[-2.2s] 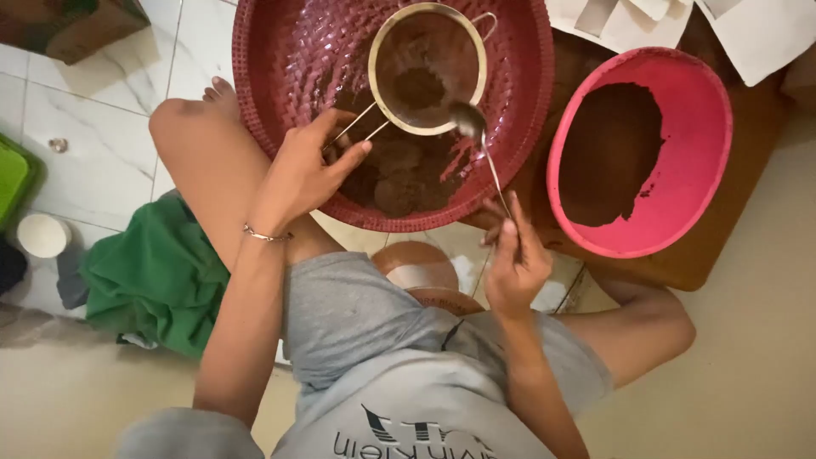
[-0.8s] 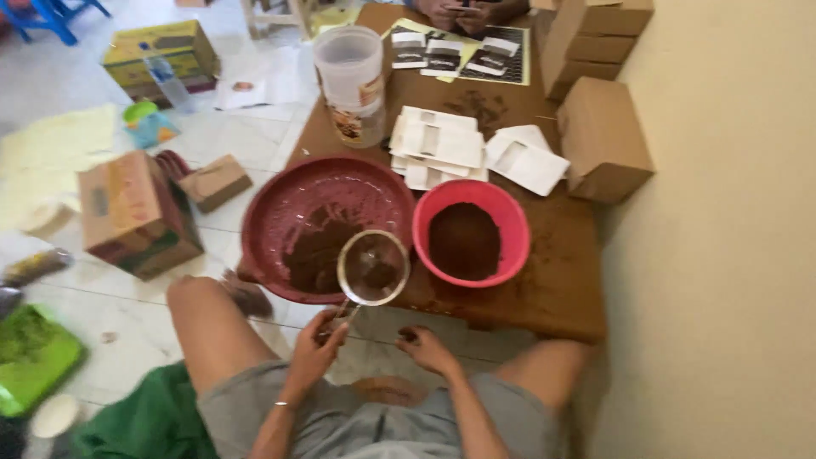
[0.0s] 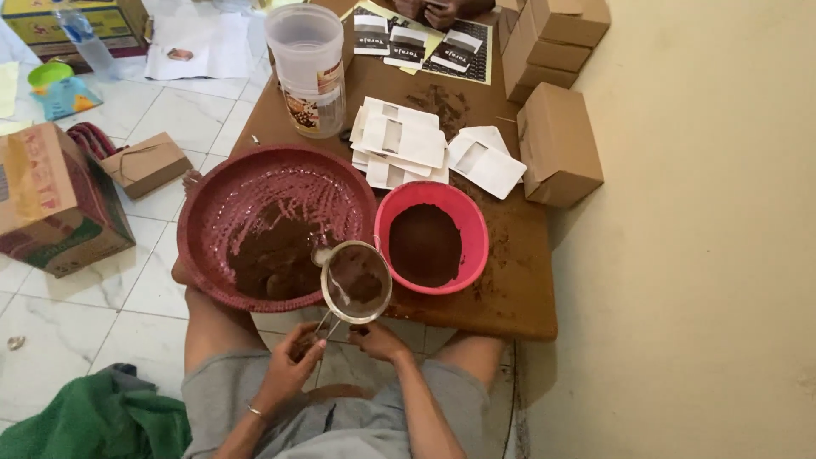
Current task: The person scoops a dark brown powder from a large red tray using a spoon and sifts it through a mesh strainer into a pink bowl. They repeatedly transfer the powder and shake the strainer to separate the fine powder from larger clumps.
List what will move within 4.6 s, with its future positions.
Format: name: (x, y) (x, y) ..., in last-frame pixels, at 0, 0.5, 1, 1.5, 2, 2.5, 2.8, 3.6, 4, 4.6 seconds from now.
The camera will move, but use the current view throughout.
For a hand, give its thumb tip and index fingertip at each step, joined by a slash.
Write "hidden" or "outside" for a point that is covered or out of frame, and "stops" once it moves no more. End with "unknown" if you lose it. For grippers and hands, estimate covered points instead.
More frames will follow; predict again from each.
metal mesh strainer: (356, 282) (347, 249) (378, 232) (397, 221) (397, 226) (408, 196) (399, 192) (416, 206) (420, 222) (435, 233)
pink plastic bowl: (431, 238) (431, 238) (431, 238) (431, 238) (431, 238) (431, 238) (430, 262) (427, 267) (423, 259) (423, 259)
left hand: (321, 345)/(323, 330) (313, 304)/(319, 285) (346, 278)/(348, 262) (363, 275)/(365, 258) (356, 279)/(350, 266) (354, 237)/(355, 218) (345, 221)/(347, 206) (358, 223)/(361, 209) (355, 239)/(363, 224) (362, 235)/(376, 219)
right hand: (352, 336)/(353, 339) (296, 363)/(315, 366) unknown

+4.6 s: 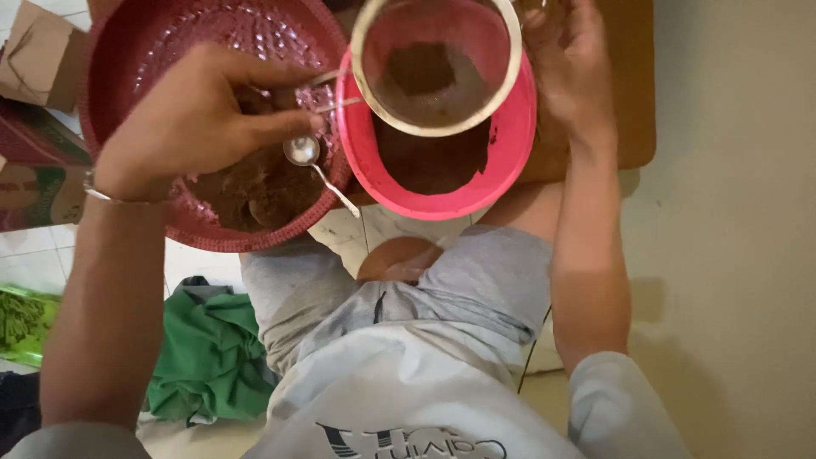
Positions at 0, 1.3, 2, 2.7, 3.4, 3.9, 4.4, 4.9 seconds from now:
metal mesh strainer: (436, 57) (468, 37) (482, 62) (472, 73) (459, 60) (460, 94) (451, 76) (400, 63)
left hand: (308, 125)/(319, 76) (322, 108)/(337, 56) (331, 110)/(349, 63) (330, 122)/(345, 74) (323, 132)/(342, 85) (323, 140)/(343, 95) (323, 145)/(340, 100) (293, 152)/(293, 111)
right hand: (536, 9)/outside (596, 18)/(574, 9) (605, 24)/(587, 11) (592, 27)/outside (575, 56)/outside (573, 71)/outside (572, 77)/outside (544, 99)/(544, 17)

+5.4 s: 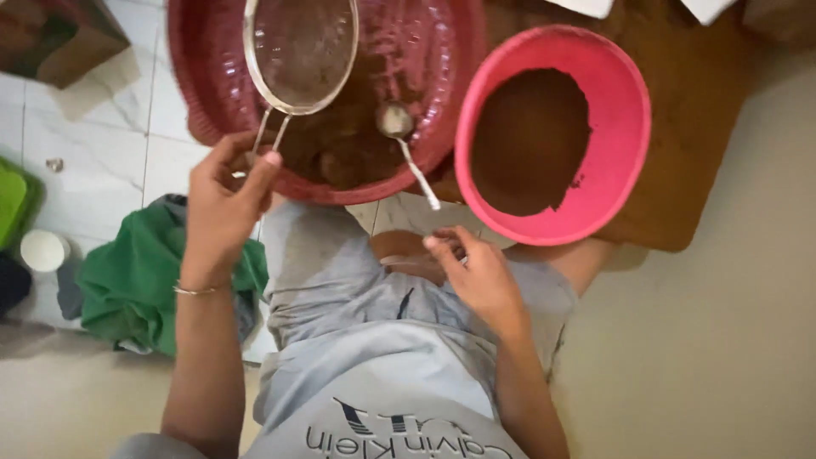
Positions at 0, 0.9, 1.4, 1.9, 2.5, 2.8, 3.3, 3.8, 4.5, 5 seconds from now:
metal mesh strainer: (301, 41) (248, 93) (271, 89) (291, 82) (284, 74) (295, 80) (235, 50) (241, 70) (255, 60) (204, 40)
metal spoon: (409, 156) (401, 160) (412, 124) (401, 83) (405, 140) (372, 98) (385, 73) (349, 80) (313, 11) (310, 73)
left hand: (275, 156)/(272, 133) (232, 201)/(228, 178) (251, 191)/(242, 171) (263, 177)/(253, 158) (255, 174)/(245, 151) (264, 180)/(254, 159) (218, 161)/(210, 142) (218, 162)/(214, 146) (226, 152)/(220, 138) (183, 156)/(179, 136)
right hand: (430, 245)/(438, 236) (404, 196)/(399, 183) (418, 181)/(409, 156) (408, 156)/(408, 121) (426, 174)/(414, 153) (396, 171)/(390, 136) (392, 125)/(393, 90) (362, 99)/(350, 83) (352, 97)/(337, 46) (332, 107)/(321, 87)

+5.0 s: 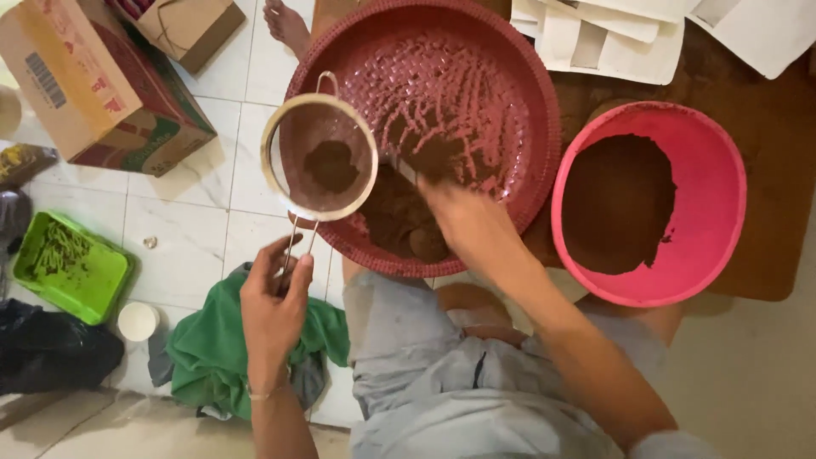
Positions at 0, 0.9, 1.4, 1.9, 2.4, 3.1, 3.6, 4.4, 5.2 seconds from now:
metal mesh strainer: (320, 157) (317, 142) (277, 161) (369, 159) (470, 161) (676, 105) (678, 144) (690, 179) (681, 151)
metal spoon: (408, 172) (445, 70) (405, 173) (503, 198) stops
left hand: (304, 259)/(297, 240) (299, 256)/(297, 233) (271, 274)/(271, 248) (341, 264)/(337, 240) (431, 263)/(425, 240) (600, 213)/(594, 175) (582, 208)/(587, 169) (578, 206)/(582, 179) (560, 184)/(581, 145)
right hand: (436, 205)/(420, 185) (459, 112)/(454, 95) (441, 202)/(430, 182) (507, 253)/(535, 213) (505, 274)/(497, 248) (495, 289)/(486, 273) (742, 250)/(743, 208) (716, 179)/(757, 118) (719, 174)/(769, 123)

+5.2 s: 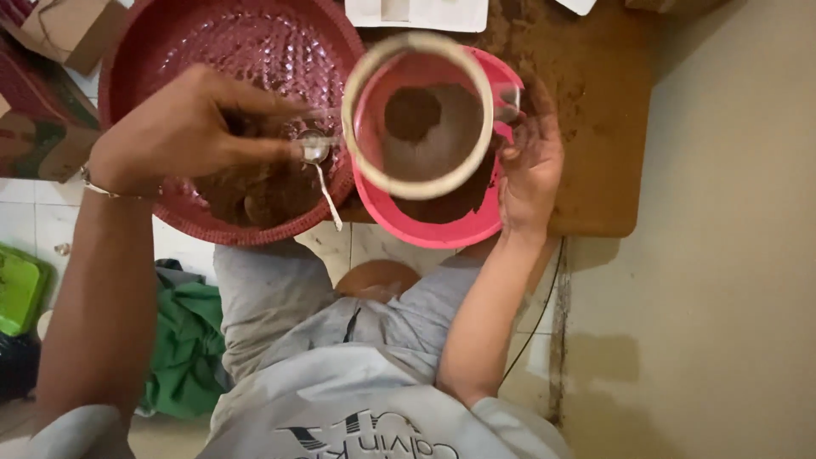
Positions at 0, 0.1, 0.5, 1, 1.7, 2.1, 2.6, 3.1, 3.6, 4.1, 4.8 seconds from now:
metal mesh strainer: (418, 116) (419, 139) (414, 150) (434, 135) (440, 159) (429, 145) (420, 148) (424, 141) (425, 134) (427, 146) (397, 144)
left hand: (289, 160)/(310, 118) (291, 171)/(318, 129) (292, 183)/(301, 163) (346, 203)/(350, 168) (351, 211)/(358, 173) (326, 183)/(344, 148) (313, 161)/(333, 134) (310, 158)/(333, 122) (316, 161)/(336, 129) (312, 166)/(336, 136) (290, 157)/(315, 127)
right hand: (496, 138)/(532, 82) (491, 135)/(528, 79) (499, 165)/(533, 87) (506, 152)/(536, 116) (506, 149)/(518, 120) (501, 152)/(520, 120) (492, 161)/(526, 117) (485, 170)/(521, 116) (486, 167)/(521, 110) (487, 169)/(522, 117) (493, 168)/(514, 123)

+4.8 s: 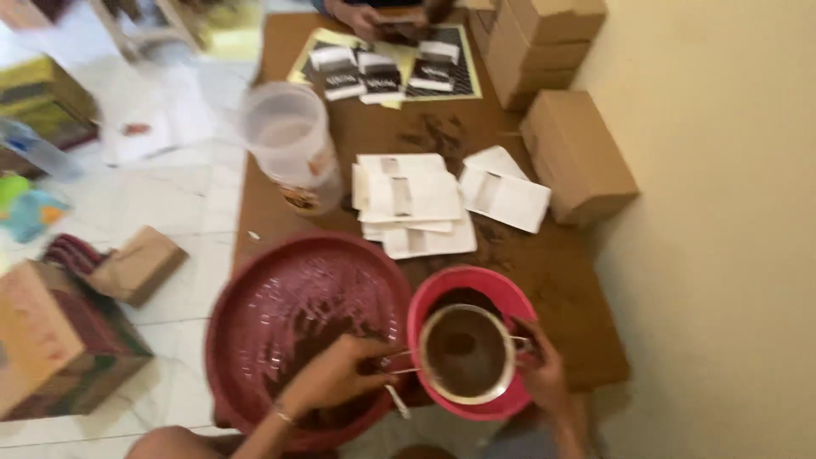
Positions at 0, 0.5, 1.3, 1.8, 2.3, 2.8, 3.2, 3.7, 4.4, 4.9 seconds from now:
metal mesh strainer: (467, 353) (450, 333) (474, 368) (477, 338) (477, 332) (475, 355) (468, 354) (465, 338) (310, 276) (327, 278)
left hand: (395, 374)/(408, 350) (377, 366)/(392, 337) (386, 366)/(404, 344) (393, 349)/(409, 326) (395, 346)/(410, 322) (397, 353)/(415, 332) (389, 351)/(409, 329) (385, 344)/(401, 323) (257, 316)/(256, 292) (274, 311)/(271, 287)
right hand: (516, 352)/(519, 315) (521, 344)/(528, 305) (519, 364)/(533, 327) (523, 361)/(537, 330) (521, 365)/(534, 330) (519, 372)/(535, 337) (528, 381)/(538, 340) (534, 381)/(543, 336) (392, 405)/(399, 398) (387, 440)/(391, 419)

